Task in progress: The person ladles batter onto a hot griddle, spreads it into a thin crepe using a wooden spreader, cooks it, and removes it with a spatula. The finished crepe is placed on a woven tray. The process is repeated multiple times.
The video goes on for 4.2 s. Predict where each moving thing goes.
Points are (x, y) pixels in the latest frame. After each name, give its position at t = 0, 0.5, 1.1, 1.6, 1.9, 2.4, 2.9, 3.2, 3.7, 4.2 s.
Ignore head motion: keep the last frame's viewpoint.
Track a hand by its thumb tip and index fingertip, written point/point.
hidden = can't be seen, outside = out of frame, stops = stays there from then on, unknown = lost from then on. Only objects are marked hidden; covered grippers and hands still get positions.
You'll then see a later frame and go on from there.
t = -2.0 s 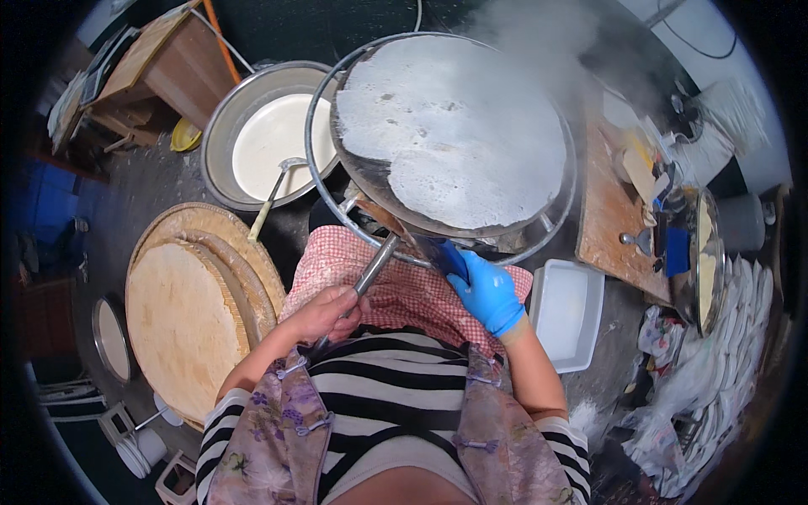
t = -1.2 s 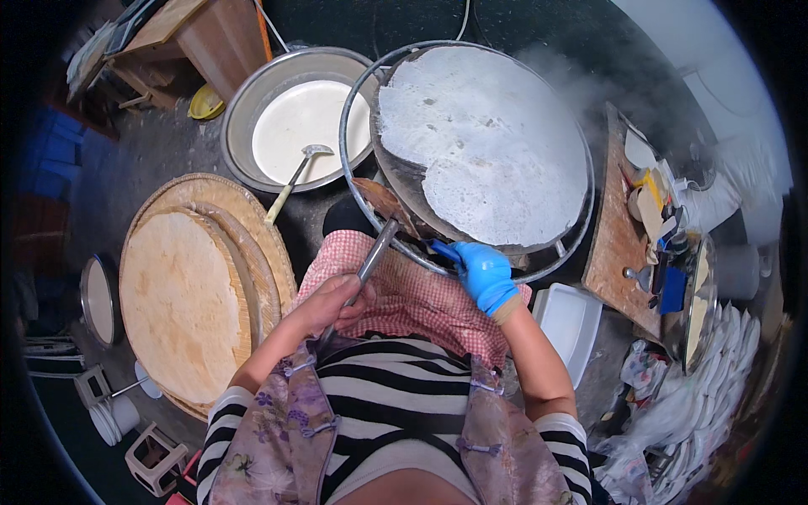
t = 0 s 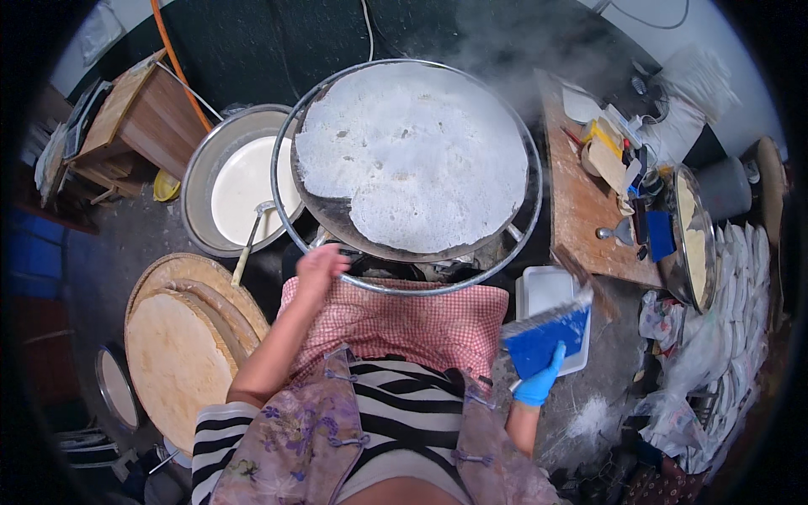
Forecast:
wooden T-shaped spreader with metal handle: (578, 295) (543, 321) stops
wide blue scraper: (547, 338) (536, 328) (516, 282) (432, 193) (385, 165) (411, 190) (484, 197) (531, 211) (412, 251) (355, 261)
left hand: (336, 250)/(341, 247) (306, 232)/(309, 237) (404, 300)/(407, 305) (304, 285)/(311, 287) (305, 285)/(312, 288) (305, 283)/(312, 284) (284, 214)/(285, 217) (302, 229)/(310, 232) (393, 317)/(398, 315) (363, 308)/(368, 305)
right hand: (562, 344)/(548, 328) (547, 340)/(531, 333) (524, 297)/(526, 282) (443, 203)/(441, 187) (404, 183)/(393, 162) (416, 207)/(409, 185) (488, 202)/(496, 194) (536, 230)/(536, 217) (425, 273)/(424, 260) (388, 274)/(367, 253)

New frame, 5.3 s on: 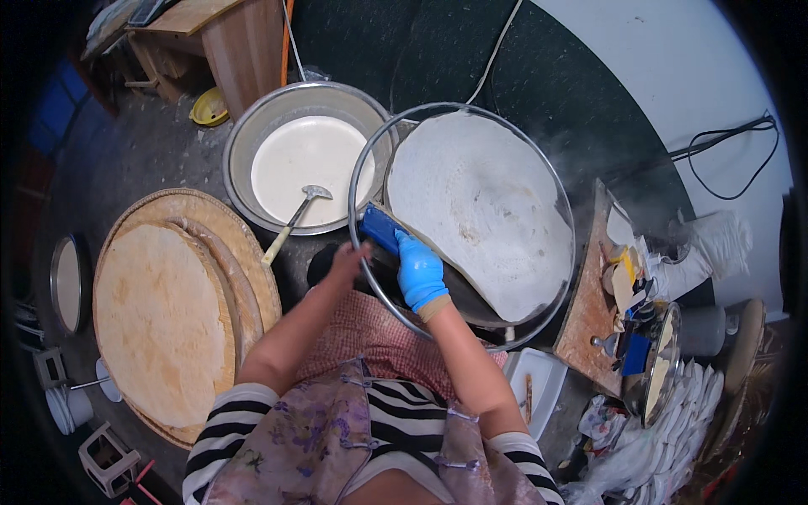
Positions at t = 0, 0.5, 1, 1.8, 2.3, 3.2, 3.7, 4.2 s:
wide blue scraper: (384, 229) (380, 223) (391, 214) (417, 188) (424, 180) (465, 168) (445, 233) (416, 318)
large thin crepe: (481, 212) (481, 212) (487, 211) (497, 200) (497, 200) (525, 207) (514, 195) (485, 214)
left hand: (368, 248)/(368, 252) (397, 301)/(400, 310) (400, 307)/(401, 314) (364, 251)/(370, 263) (398, 330)/(400, 336) (342, 296)/(347, 298) (336, 292)/(343, 296) (360, 257)/(361, 262)
right hand: (408, 253)/(400, 233) (402, 241)/(399, 227) (413, 237)/(406, 218) (437, 207)/(433, 195) (446, 193)/(444, 179) (477, 186)/(475, 181) (504, 176)/(508, 170) (435, 339)/(430, 316)

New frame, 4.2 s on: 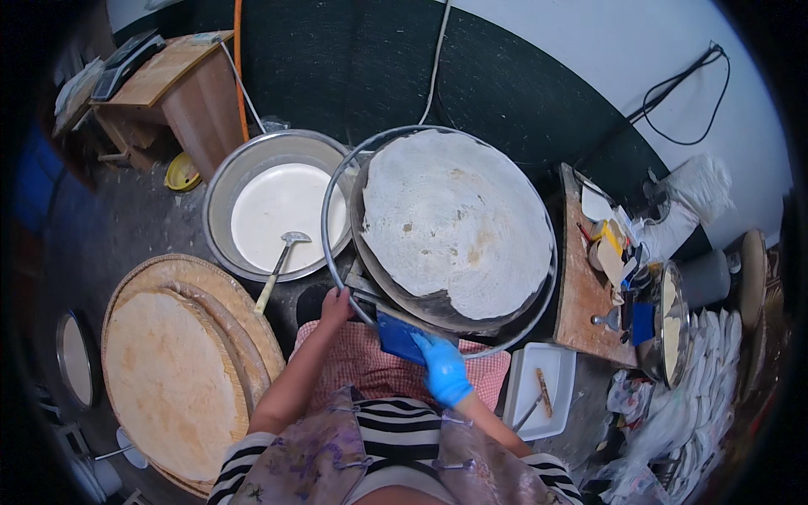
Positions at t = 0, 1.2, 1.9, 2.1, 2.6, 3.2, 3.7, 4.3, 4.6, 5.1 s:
wide blue scraper: (407, 337) (488, 382) (488, 379) (489, 380) (488, 376) (482, 371) (482, 373) (486, 379) (487, 379) (484, 374)
left hand: (345, 291)/(348, 296) (344, 337)/(331, 315) (339, 334)/(327, 314) (340, 334)/(327, 315) (338, 334)/(325, 315) (334, 334)/(321, 316) unknown
right hand: (430, 354)/(419, 333) (499, 390)/(493, 382) (494, 390)/(489, 381) (488, 392)/(482, 381) (489, 389)/(482, 379) (488, 384)/(475, 376) (489, 385)/(476, 377) (492, 392)/(480, 383) (487, 394)/(483, 381) (485, 388)/(480, 376)

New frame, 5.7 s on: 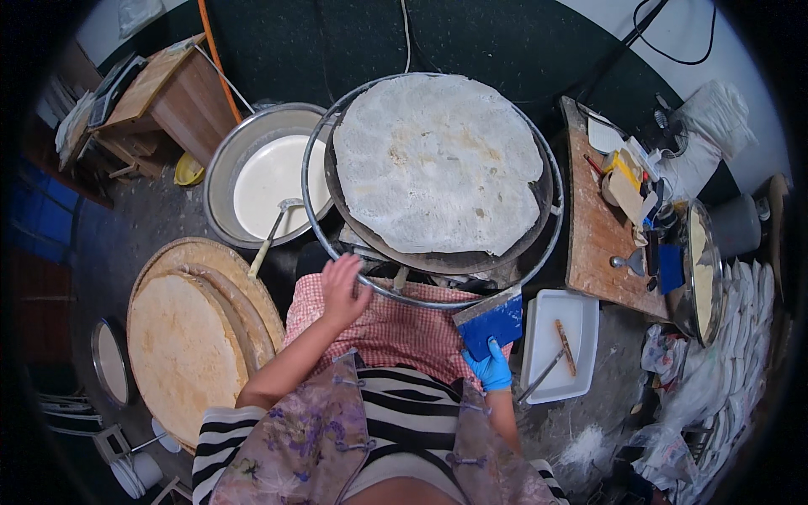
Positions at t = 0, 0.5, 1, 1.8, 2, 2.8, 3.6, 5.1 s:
wide blue scraper: (490, 322) (487, 328) (474, 280) hidden hidden (556, 320) (567, 269) (523, 236)
large thin crepe: (437, 164) (440, 163) (447, 138) (440, 111) (442, 109) (418, 188) (267, 258) (191, 361)
left hand: (368, 287)/(362, 263) (450, 252)/(461, 236) (461, 196)/(467, 186) (494, 127)/(501, 116) (483, 136)/(494, 122) (364, 277)/(372, 266) (197, 199)/(201, 190) (222, 433)/(223, 436)
right hand: (491, 339)/(483, 327) (488, 346)/(482, 331) (502, 294)/(494, 275) (435, 157)/(434, 153) (449, 149)/(449, 148) (553, 341)/(559, 324) (563, 291)/(557, 279) (524, 257)/(533, 238)

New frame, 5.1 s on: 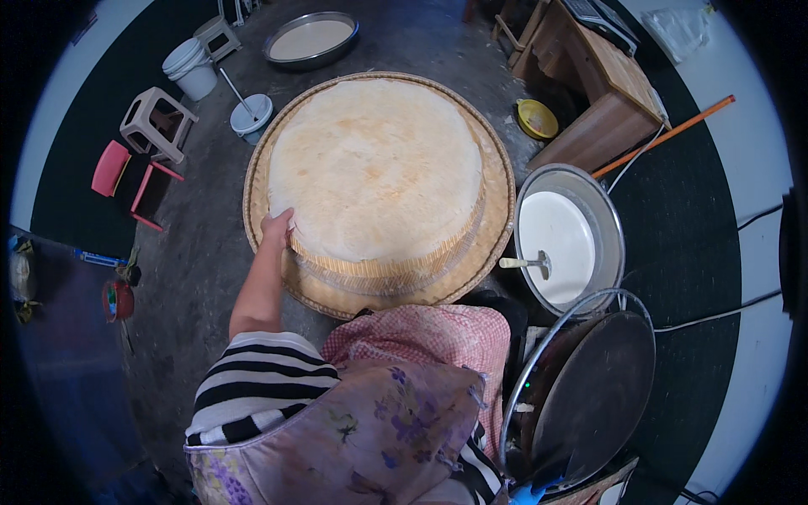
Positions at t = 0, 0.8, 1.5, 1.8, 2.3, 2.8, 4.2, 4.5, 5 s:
wide blue scraper: (552, 473) (540, 483) (532, 488) (531, 489) outside outside stops
metal ladle with cream handle: (526, 263) (526, 263) (526, 263) (526, 263) (526, 263) (526, 263) (528, 241) (534, 252) (545, 276)
large thin crepe: (375, 169) (380, 169) (395, 165) stops
left hand: (292, 210)/(285, 208) (438, 231)/(439, 197) (461, 195)/(468, 178) (465, 195)/(469, 179) (457, 204)/(462, 186) (489, 265)/(506, 246) (517, 253)/(509, 252) (520, 269)/(513, 272) (533, 285)/(528, 289)
right hand: (537, 479)/(550, 480) (521, 486)/(533, 487) (511, 492)/(525, 494) (506, 495)/(521, 497) outside outside (451, 496)/(447, 498) (444, 504)/outside outside

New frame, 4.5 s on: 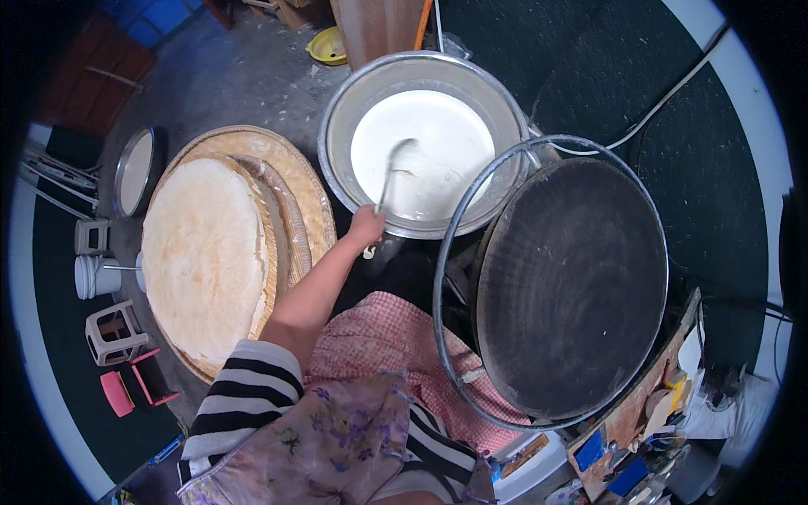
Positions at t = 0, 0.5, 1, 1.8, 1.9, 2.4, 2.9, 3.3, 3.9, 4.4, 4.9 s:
wooden T-shaped spreader with metal handle: (521, 458) (521, 458) (521, 458) (528, 477) (532, 475) (541, 473) (632, 355) (603, 244) (557, 291) (543, 325) (541, 360)
metal ladle with cream handle: (385, 192) (424, 199) (437, 205) (364, 200) (357, 200) (463, 226) (514, 263) (524, 243) (402, 179) (385, 206) (381, 212)
left hand: (388, 219)/(387, 226) (422, 216)/(420, 225) (420, 210)/(433, 216) (345, 201)/(362, 210) (338, 200)/(359, 209) (436, 232)/(454, 241) (457, 292)/(469, 273) (487, 269)/(503, 263) (379, 215)/(390, 208) (382, 229)/(374, 211) (441, 310)/(442, 310)
right hand: (507, 460)/(508, 460) (506, 471)/(507, 471) (505, 479)/(507, 477) (527, 462)/(524, 458) (530, 460)/(532, 454) (540, 457)/(539, 451) (599, 368)/(618, 357) (589, 254)/(612, 230) (545, 320)/(566, 287) (530, 355)/(554, 318) (527, 390)/(549, 356)

